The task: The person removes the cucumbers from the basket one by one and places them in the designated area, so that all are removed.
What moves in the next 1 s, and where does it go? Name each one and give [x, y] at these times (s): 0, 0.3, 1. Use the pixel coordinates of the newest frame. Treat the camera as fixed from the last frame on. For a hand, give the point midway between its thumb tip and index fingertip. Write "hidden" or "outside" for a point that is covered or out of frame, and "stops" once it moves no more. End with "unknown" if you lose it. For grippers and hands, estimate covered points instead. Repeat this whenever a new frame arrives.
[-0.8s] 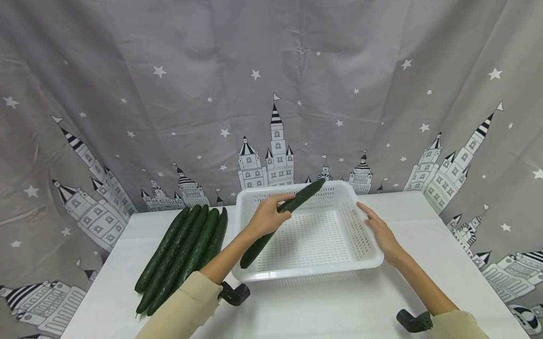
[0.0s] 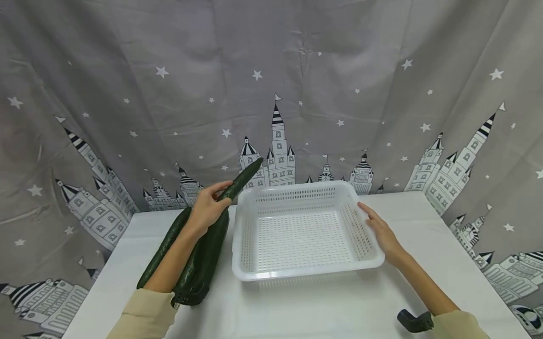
long dark green cucumber: [221, 202] [189, 211] hidden
left hand: [221, 191] [189, 198] unknown

